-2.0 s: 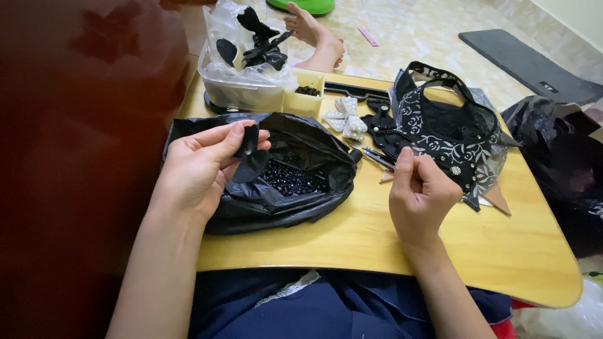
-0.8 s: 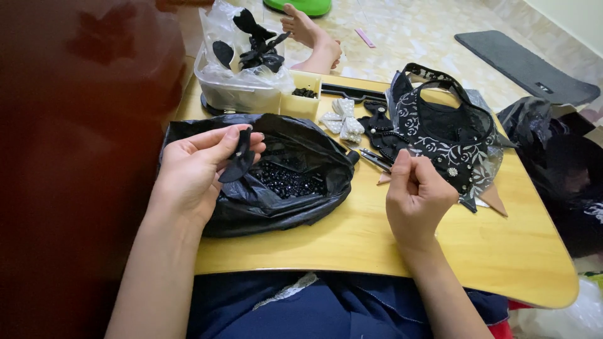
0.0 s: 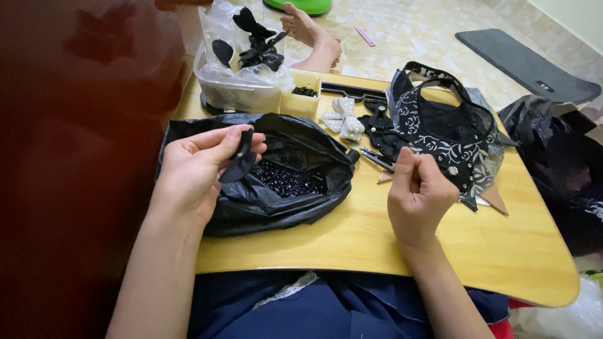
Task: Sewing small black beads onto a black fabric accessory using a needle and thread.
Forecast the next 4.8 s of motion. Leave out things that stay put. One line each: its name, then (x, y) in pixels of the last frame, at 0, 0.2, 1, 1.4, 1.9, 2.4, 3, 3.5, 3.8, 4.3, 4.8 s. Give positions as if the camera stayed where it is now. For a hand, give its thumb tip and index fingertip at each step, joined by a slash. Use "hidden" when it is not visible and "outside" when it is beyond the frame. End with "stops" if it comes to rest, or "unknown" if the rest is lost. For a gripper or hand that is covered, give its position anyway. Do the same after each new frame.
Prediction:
black fabric bow: (240, 157) (240, 157) (241, 158) (242, 157) (240, 158) (240, 157) (228, 151) (213, 146) stops
left hand: (237, 131)/(249, 129) (237, 132)/(249, 130) (239, 132)/(251, 131) (240, 133)/(252, 131) (239, 131)/(251, 130) (238, 132)/(250, 130) (224, 127)/(235, 126) (204, 120)/(211, 117) (198, 120)/(205, 117) (201, 124)/(210, 120) (202, 124)/(210, 120)
right hand: (405, 151)/(399, 174) (403, 150)/(398, 173) (406, 151)/(399, 171) (407, 149)/(399, 171) (407, 150)/(397, 171) (406, 149)/(397, 173) (413, 151)/(417, 130) (402, 145)/(401, 153) (417, 141)/(416, 156) (451, 140)/(448, 161) (459, 143)/(463, 159)

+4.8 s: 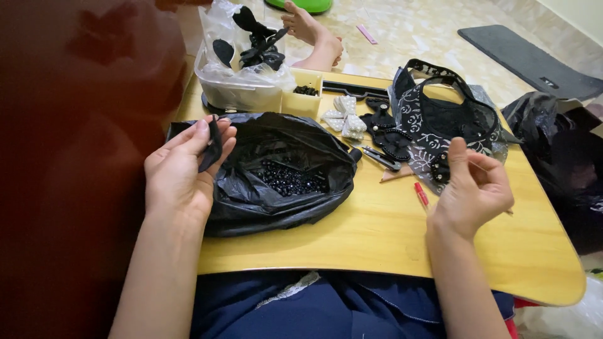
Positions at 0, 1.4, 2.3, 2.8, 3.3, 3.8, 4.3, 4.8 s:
black fabric bow: (212, 146) (312, 162) (313, 169) (302, 167) (319, 237) stops
sewing needle with black thread: hidden (315, 146) (317, 142) (410, 146) (395, 140) (286, 158) (302, 179) (299, 185)
left hand: (203, 125)/(211, 120) (268, 105)/(294, 128) (307, 138)/(312, 142) (293, 142)/(298, 139) (330, 182)/(321, 175) (293, 203)/(276, 178) (293, 205)/(291, 183) (290, 202)/(286, 193)
right hand: (462, 142)/(467, 158) (329, 143)/(328, 154) (329, 148)/(328, 161) (425, 141)/(415, 144) (409, 140)/(393, 135) (298, 166)/(292, 161) (316, 187)/(310, 178) (313, 191)/(306, 183)

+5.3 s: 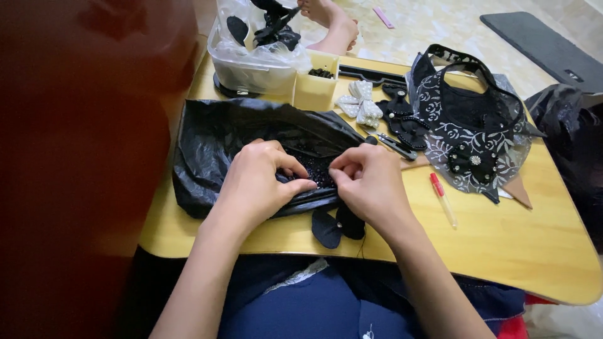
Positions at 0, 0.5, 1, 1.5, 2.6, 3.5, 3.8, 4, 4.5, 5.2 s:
left hand: (307, 186)/(305, 178) (307, 185)/(307, 178) (314, 174)/(304, 173) (292, 155)/(289, 163) (299, 167)/(297, 164) (307, 166)/(300, 161) (289, 158)/(288, 161) (286, 158)/(285, 160) stops

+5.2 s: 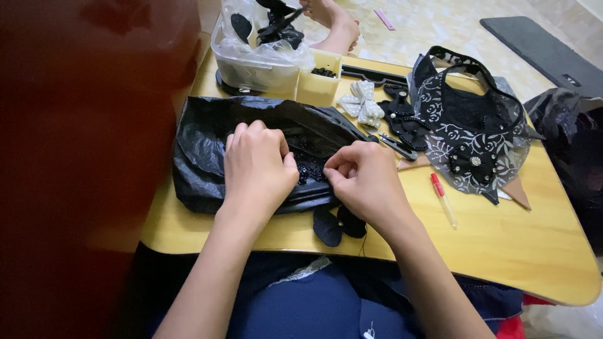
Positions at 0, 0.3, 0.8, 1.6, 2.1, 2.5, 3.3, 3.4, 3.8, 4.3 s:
right hand: (332, 177)/(326, 171) (332, 178)/(326, 171) (327, 178)/(321, 171) (326, 178)/(321, 171) (326, 177)/(312, 165) (326, 176)/(322, 169) (325, 177)/(319, 168) (325, 177)/(319, 168) (324, 177)/(311, 165) (322, 173)/(318, 165)

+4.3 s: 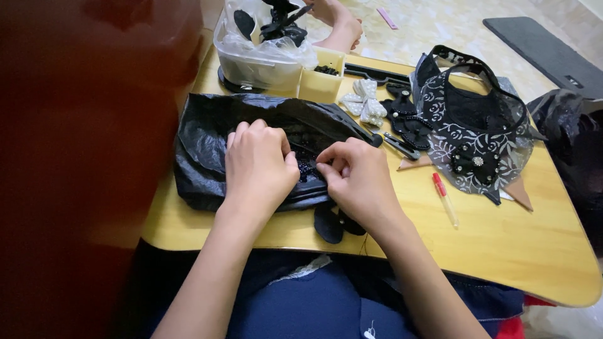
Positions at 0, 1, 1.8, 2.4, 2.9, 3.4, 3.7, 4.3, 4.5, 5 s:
black fabric bow: (338, 222) (338, 222) (338, 222) (338, 222) (338, 222) (314, 188) (299, 164) (334, 181) (324, 186) (329, 166)
sewing needle with black thread: (312, 164) (309, 164) (320, 146) (367, 126) (356, 135) (540, 109) (509, 129) (352, 141) (333, 149) (360, 155)
strand of small black beads: hidden hidden (317, 144) (366, 131) hidden hidden hidden hidden hidden (345, 165)
left hand: (286, 155)/(287, 159) (287, 156)/(288, 159) (286, 151)/(287, 154) (361, 123)/(368, 122) (359, 157)/(363, 152) (324, 133)/(336, 141) (301, 123)/(315, 134) (347, 172)/(345, 179) (333, 163)/(337, 176) (332, 170)/(336, 163)
right hand: (323, 172)/(319, 164) (323, 173)/(312, 159) (328, 158)/(326, 144) (376, 119)/(357, 126) (362, 127)/(354, 133) (547, 107)/(520, 115) (532, 122)/(509, 133) (363, 146)/(351, 136) (334, 153)/(318, 159) (362, 155)/(357, 162)

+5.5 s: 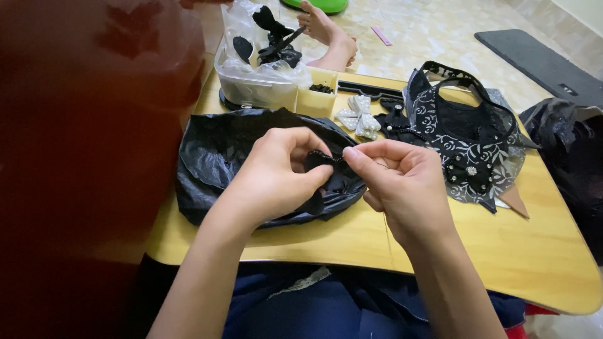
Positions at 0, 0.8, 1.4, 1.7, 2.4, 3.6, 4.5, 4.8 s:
black fabric bow: (322, 176) (350, 170) (355, 173) (355, 174) (303, 160) (317, 156) (338, 157) (337, 158)
sewing needle with black thread: (346, 154) (359, 148) (362, 146) (360, 147) (393, 162) (338, 135) stops
strand of small black beads: (326, 157) (336, 146) (346, 145) hidden hidden hidden hidden hidden
left hand: (322, 174)/(328, 160) (341, 158)/(343, 144) (344, 155)/(343, 154) (342, 152)/(341, 153) (286, 139)/(291, 137) (300, 135)/(303, 131) (326, 137)/(329, 134) (327, 138)/(328, 134)
right hand: (348, 155)/(348, 153) (349, 151)/(356, 150) (360, 151)/(366, 155) (359, 153)/(365, 155) (409, 148)/(398, 165) (352, 144)/(345, 139) (349, 150)/(347, 151) (351, 149)/(347, 151)

